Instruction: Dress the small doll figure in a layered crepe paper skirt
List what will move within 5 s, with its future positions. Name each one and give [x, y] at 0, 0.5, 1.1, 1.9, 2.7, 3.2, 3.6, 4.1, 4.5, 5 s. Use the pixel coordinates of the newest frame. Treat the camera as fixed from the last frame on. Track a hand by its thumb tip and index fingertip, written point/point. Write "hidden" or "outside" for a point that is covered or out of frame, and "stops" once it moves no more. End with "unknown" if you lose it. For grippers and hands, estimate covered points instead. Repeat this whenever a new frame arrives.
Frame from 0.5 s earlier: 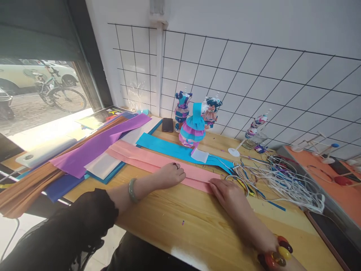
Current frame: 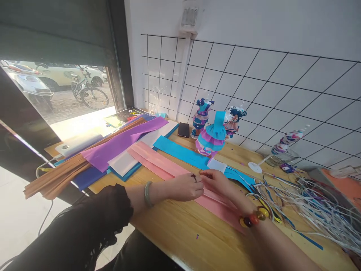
pink crepe paper strip: [178, 173] [179, 177] [201, 175] [196, 174] [197, 174] [197, 173] [193, 174] [196, 173] [190, 175] [194, 175]
left hand: [199, 191]/[196, 192] [198, 195]/[202, 197] [196, 172]/[196, 168] [188, 154]/[190, 158] [187, 156]/[188, 155] [187, 152]/[191, 156] [184, 155]/[186, 158] [186, 154]/[186, 160] unknown
right hand: [202, 176]/[202, 182] [191, 181]/[190, 184] [203, 166]/[199, 167] [191, 160]/[186, 157] [189, 155]/[188, 159] [191, 157]/[188, 161] [191, 160]/[187, 158] [195, 158]/[192, 163] [191, 163]/[188, 165] [197, 156]/[196, 157]

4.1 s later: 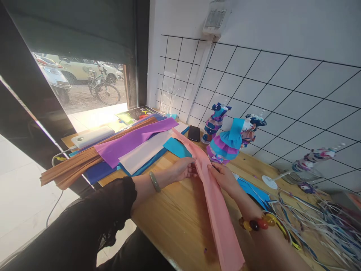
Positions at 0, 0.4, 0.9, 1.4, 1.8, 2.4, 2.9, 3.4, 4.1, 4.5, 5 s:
pink crepe paper strip: [208, 181] [200, 182] [205, 182] [207, 183] [208, 182] [209, 184] [212, 186] [212, 185] [211, 186] [213, 189] [212, 189]
right hand: [207, 165]/[203, 169] [202, 169]/[199, 171] [209, 162]/[207, 163] [216, 175]/[215, 169] [202, 205]/[199, 201] [209, 201]/[207, 191] [211, 199]/[209, 189] [211, 201]/[208, 190] [212, 201]/[210, 189] [226, 196]/[227, 185] [226, 200]/[224, 203]

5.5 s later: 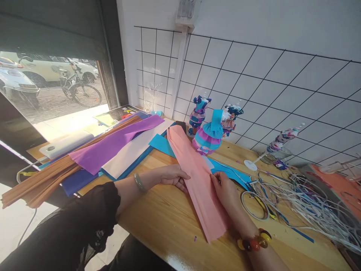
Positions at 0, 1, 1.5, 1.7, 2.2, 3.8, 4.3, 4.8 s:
black and yellow thread snips: [266, 209] [266, 209] [266, 209] [266, 209] [266, 209] [292, 217] [296, 233] [304, 259]
left hand: [193, 179]/[197, 178] [190, 172]/[195, 171] [191, 172]/[195, 171] [193, 173]/[196, 172] [200, 194]/[203, 199] [199, 193]/[202, 197] stops
right hand: [212, 176]/[212, 179] [206, 242]/[196, 246] [210, 224]/[204, 220] [208, 225]/[204, 220] [204, 219]/[202, 215] [315, 214]/[304, 204] unknown

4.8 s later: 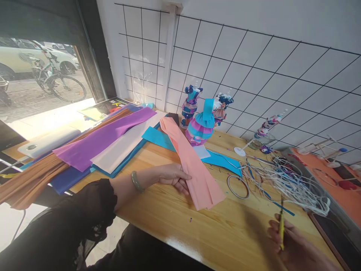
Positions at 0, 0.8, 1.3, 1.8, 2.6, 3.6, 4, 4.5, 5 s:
black and yellow thread snips: [281, 224] [225, 207] [222, 219] [219, 221] [214, 224] [213, 224] [210, 217] [209, 217] [208, 215]
left hand: [193, 179]/[197, 181] [197, 182]/[202, 185] [198, 190]/[204, 187] [198, 195]/[203, 191] [198, 196]/[203, 192] stops
right hand: [279, 227]/[269, 218] [207, 203]/[215, 220] [220, 216]/[210, 231] unknown

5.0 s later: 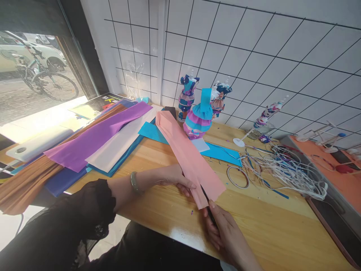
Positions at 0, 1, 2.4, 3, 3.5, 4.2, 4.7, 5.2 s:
black and yellow thread snips: [209, 208] [206, 197] [202, 185] [200, 180] [198, 178] [199, 176] [196, 172] [195, 170]
left hand: [198, 189]/[202, 187] [198, 189]/[202, 187] [195, 181]/[199, 176] [195, 182]/[200, 176] [196, 182]/[201, 176] [192, 168]/[195, 164] [191, 171]/[195, 165] [191, 171]/[194, 165]
right hand: [209, 201]/[204, 217] [209, 194]/[210, 220] [204, 187]/[211, 213] [201, 184]/[211, 212] [199, 181]/[202, 204] [199, 179]/[203, 200] [199, 174]/[194, 187] [196, 174]/[193, 186]

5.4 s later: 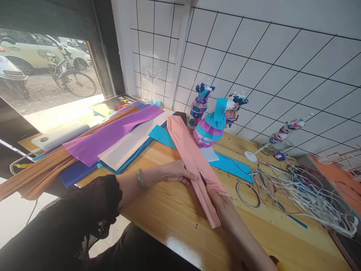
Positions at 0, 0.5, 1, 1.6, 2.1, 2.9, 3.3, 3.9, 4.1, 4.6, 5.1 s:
black and yellow thread snips: [203, 180] [202, 177] [201, 177] [203, 176] [202, 173] [200, 171] [201, 171] [198, 167] stops
left hand: [200, 181]/[203, 174] [199, 181]/[204, 175] [199, 181]/[204, 175] [200, 167]/[200, 169] [198, 173]/[200, 170] [198, 174]/[200, 172] [197, 162]/[198, 162] [196, 165]/[197, 161] [196, 165]/[197, 161] [196, 165]/[197, 161] [194, 161]/[195, 156]
right hand: [205, 184]/[200, 198] [205, 179]/[201, 193] [203, 179]/[198, 190] [206, 179]/[200, 188] [204, 175]/[198, 181] [203, 173]/[199, 180] [204, 174]/[198, 182] [200, 170]/[195, 174] [201, 169]/[195, 173] [199, 171]/[194, 177] [201, 170]/[195, 173]

